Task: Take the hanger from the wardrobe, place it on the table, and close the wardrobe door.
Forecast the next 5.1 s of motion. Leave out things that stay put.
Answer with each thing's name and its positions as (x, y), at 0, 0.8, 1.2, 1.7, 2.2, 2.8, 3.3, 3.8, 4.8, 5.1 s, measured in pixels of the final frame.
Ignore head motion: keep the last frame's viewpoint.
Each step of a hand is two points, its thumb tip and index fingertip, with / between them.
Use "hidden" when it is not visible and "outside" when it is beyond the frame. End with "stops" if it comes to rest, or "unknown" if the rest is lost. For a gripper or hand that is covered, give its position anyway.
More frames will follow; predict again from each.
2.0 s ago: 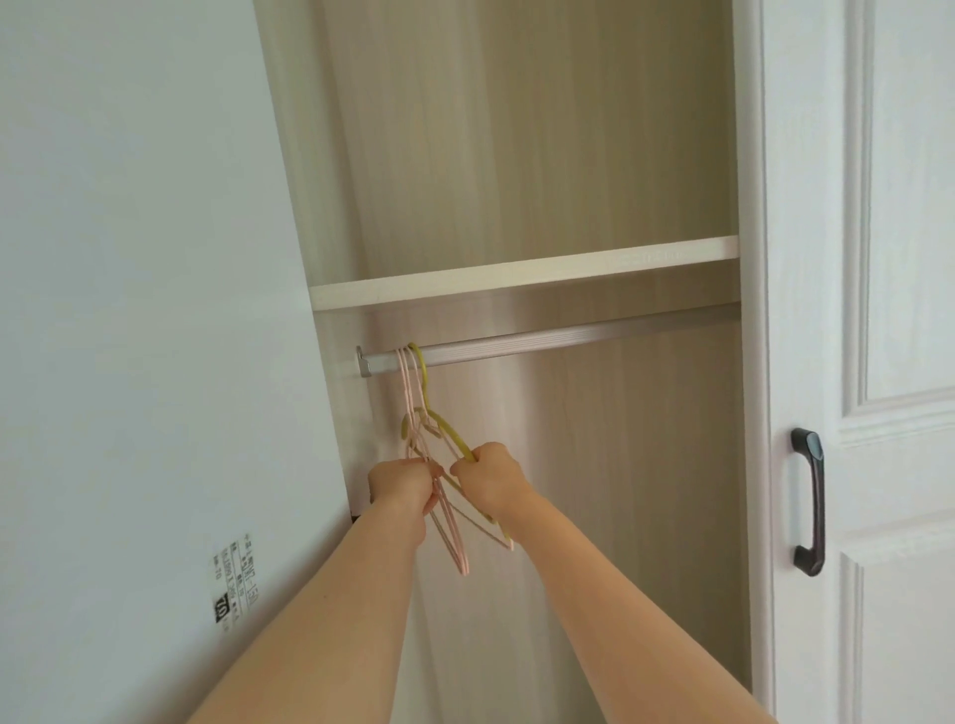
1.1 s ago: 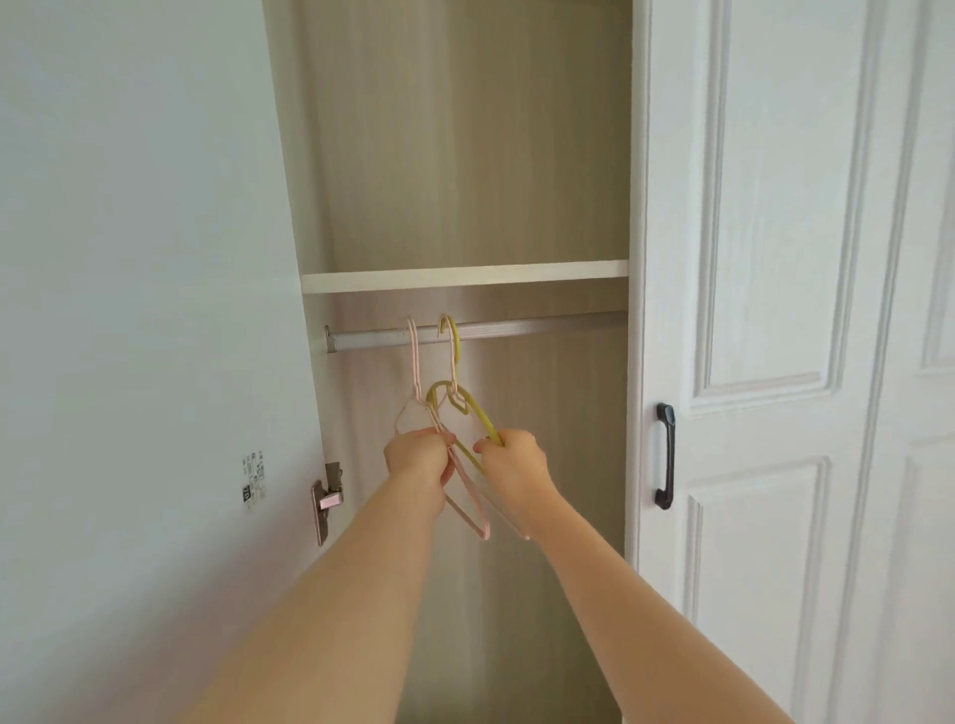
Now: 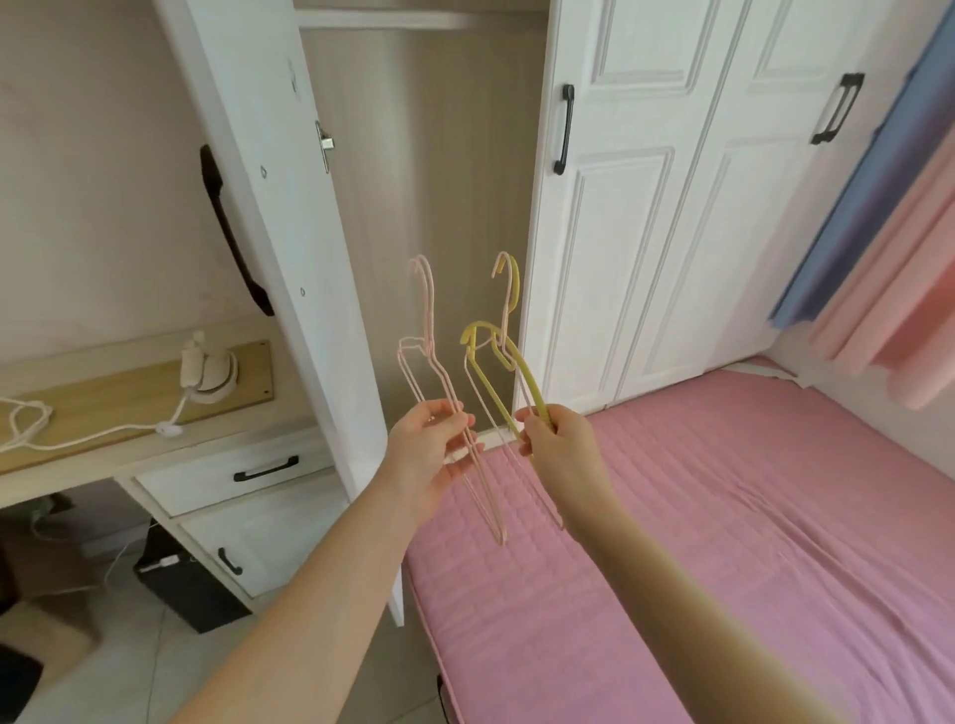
bunch of pink and yellow hangers: (470, 381) outside outside outside (31, 631) (30, 483) (80, 471) (142, 432) (233, 341) (249, 338)
left hand: (467, 421)/(467, 410) outside outside outside (90, 646)/(116, 638) (44, 485)/(66, 469) (111, 470)/(118, 454) (173, 434)/(179, 420) (250, 344)/(260, 331) (260, 341)/(275, 334)
right hand: (534, 415)/(512, 416) outside outside outside (122, 658)/(99, 695) (99, 526)/(93, 545) (105, 483)/(110, 497) (157, 462)/(151, 474) (247, 367)/(236, 371) (253, 361)/(247, 367)

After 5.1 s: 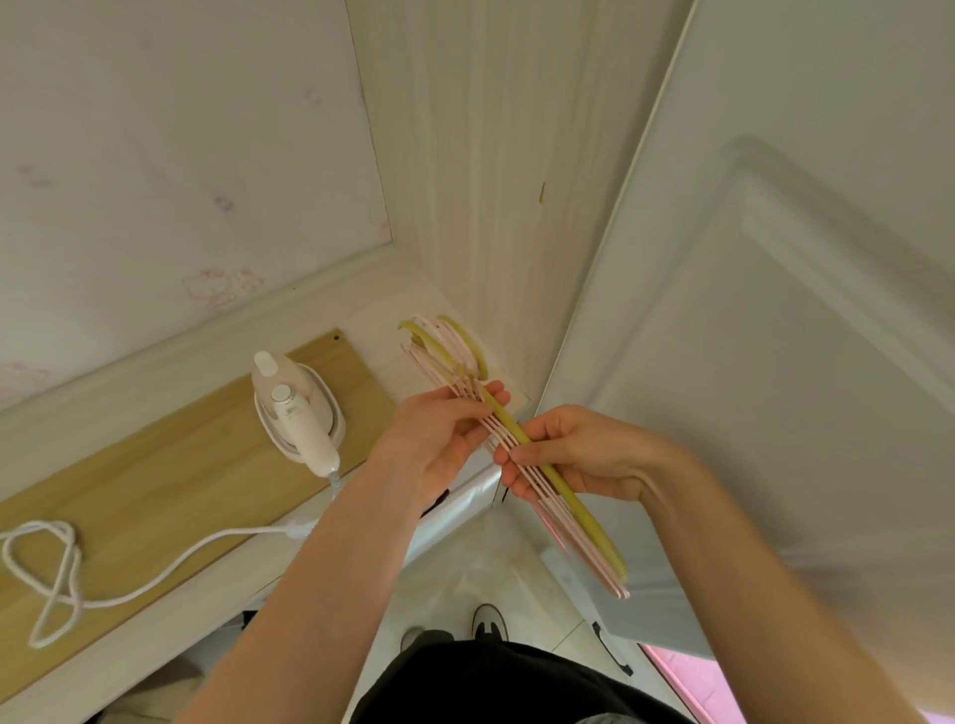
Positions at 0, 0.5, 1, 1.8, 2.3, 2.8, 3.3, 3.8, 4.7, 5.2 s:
bunch of pink and yellow hangers: (498, 424) (446, 365) (425, 346) (430, 328) (424, 332) (428, 341) (430, 341) (435, 355) stops
left hand: (490, 410)/(497, 386) (436, 326)/(421, 296) (389, 266)/(412, 283) (370, 352)/(370, 349) (364, 378)/(346, 341) (395, 410)/(369, 362) (402, 401)/(369, 359) (411, 425)/(402, 388) (476, 647)/(479, 606) outside/(649, 691)
right hand: (509, 457)/(492, 465) (450, 395)/(438, 400) (435, 378)/(425, 384) (448, 372)/(445, 381) (439, 375)/(441, 387) (448, 381)/(440, 378) (448, 395)/(450, 385) (468, 435)/(460, 403) (571, 664)/(574, 606) outside

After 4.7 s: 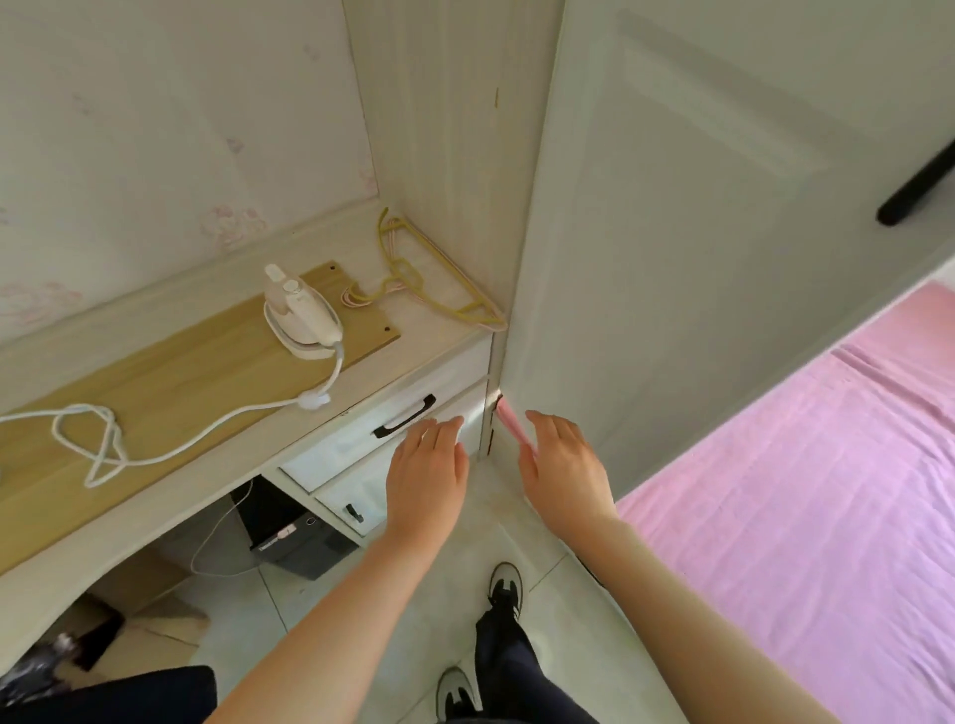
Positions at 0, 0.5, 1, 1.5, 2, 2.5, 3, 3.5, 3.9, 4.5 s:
white wardrobe door with black handle: (701, 209) (701, 209) (701, 209) (701, 209) (754, 111) (776, 88) (786, 45) (739, 2) outside outside
left hand: (457, 446)/(458, 421) (586, 462)/(582, 436) (734, 403)/(709, 364) (931, 227)/(913, 117) (941, 150)/(925, 23) outside outside (938, 73)/outside (779, 59)/outside (714, 32)/outside
right hand: (530, 447)/(532, 412) (672, 476)/(674, 435) (853, 454)/(840, 396) (938, 321)/outside (933, 256)/outside outside outside (912, 114)/outside (848, 95)/(939, 12) (758, 52)/outside

